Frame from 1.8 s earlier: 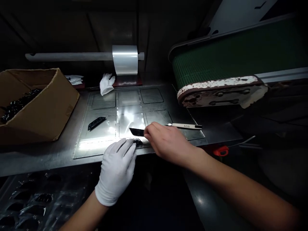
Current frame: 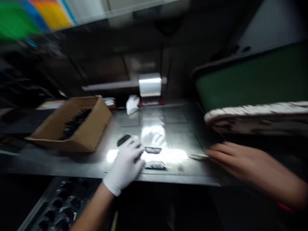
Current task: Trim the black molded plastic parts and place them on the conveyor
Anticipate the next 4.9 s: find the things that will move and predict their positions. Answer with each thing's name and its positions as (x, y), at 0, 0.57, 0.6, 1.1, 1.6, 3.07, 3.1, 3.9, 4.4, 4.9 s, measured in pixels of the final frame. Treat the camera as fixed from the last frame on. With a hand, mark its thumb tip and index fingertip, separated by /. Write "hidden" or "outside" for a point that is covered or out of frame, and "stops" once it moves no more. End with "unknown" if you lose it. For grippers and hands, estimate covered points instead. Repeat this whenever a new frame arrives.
beige trimming knife: hidden (198, 143) (198, 143) (207, 144) stops
black molded plastic part: (155, 166) (158, 165) (158, 165) (162, 201) (100, 228) hidden hidden hidden hidden hidden
left hand: (144, 158)/(148, 156) (152, 167)/(157, 165) (153, 167)/(158, 165) (153, 184)/(158, 188) (109, 227)/(113, 214) (85, 184)/(81, 185) (85, 184)/(81, 185) (84, 188)/(79, 190) (81, 191)/(74, 192) (82, 192)/(77, 192)

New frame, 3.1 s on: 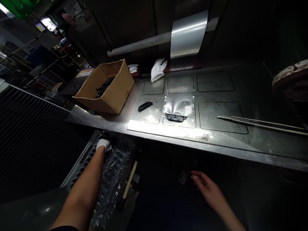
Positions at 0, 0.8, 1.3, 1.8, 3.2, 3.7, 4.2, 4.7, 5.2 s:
black molded plastic part: hidden hidden hidden hidden hidden hidden (292, 188) (191, 185) (197, 190)

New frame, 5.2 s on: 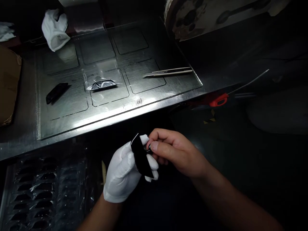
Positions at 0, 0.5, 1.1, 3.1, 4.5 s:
beige trimming knife: (169, 73) (169, 73) (169, 73) (160, 72) (136, 151)
black molded plastic part: (141, 157) (141, 157) (131, 145) (104, 156) (125, 160)
left hand: (133, 151)/(147, 137) (131, 150)/(146, 137) (119, 139)/(138, 136) (94, 157)/(99, 138) (114, 157)/(133, 140)
right hand: (147, 144)/(150, 151) (146, 145)/(153, 152) (147, 144)/(138, 143) (171, 62)/(167, 66) (146, 157)/(133, 150)

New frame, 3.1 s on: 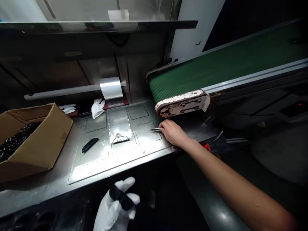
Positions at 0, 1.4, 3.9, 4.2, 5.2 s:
beige trimming knife: (157, 130) (144, 195) (143, 192) (142, 194) (153, 142)
black molded plastic part: (122, 198) (138, 199) (122, 193) (123, 195) (128, 190)
left hand: (118, 196)/(119, 182) (131, 196)/(142, 184) (119, 193)/(122, 182) (122, 195)/(123, 184) (132, 193)/(127, 182)
right hand: (162, 127)/(160, 128) (151, 199)/(141, 194) (150, 194)/(150, 192) (151, 194)/(146, 193) (157, 149)/(150, 145)

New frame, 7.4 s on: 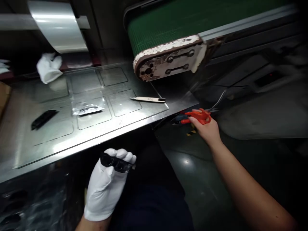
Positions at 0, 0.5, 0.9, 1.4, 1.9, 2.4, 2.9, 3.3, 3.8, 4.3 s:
orange air blow gun: (200, 117) (184, 117) stops
beige trimming knife: (149, 99) (149, 99) (149, 99) (149, 99) (134, 98) (120, 96) (103, 102) (136, 95) (141, 95) (141, 95)
black molded plastic part: (90, 110) (90, 110) (90, 110) (92, 109) (91, 109) (88, 110) (91, 112) (91, 109) (92, 159) (50, 213)
black molded plastic part: (116, 163) (110, 150) (94, 148) (82, 97) (86, 99) stops
left hand: (110, 165)/(110, 153) (106, 153)/(104, 143) (101, 150)/(99, 137) (92, 117)/(95, 114) (88, 116)/(89, 110) (69, 107)/(70, 103) (76, 109)/(77, 107) (84, 108)/(91, 110) (86, 157)/(90, 151) (40, 215)/(46, 210)
right hand: (190, 117)/(191, 114) (141, 146)/(136, 142) (111, 148)/(112, 150) (94, 97)/(97, 98) (112, 98)/(116, 99) (126, 97)/(124, 96) (109, 97)/(111, 99) (145, 100)/(141, 92) (104, 163)/(104, 163) (85, 205)/(88, 202)

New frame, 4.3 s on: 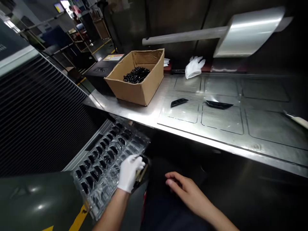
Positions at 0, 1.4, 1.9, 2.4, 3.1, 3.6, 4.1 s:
black molded plastic part: hidden hidden hidden hidden (257, 197) (245, 183) (247, 188)

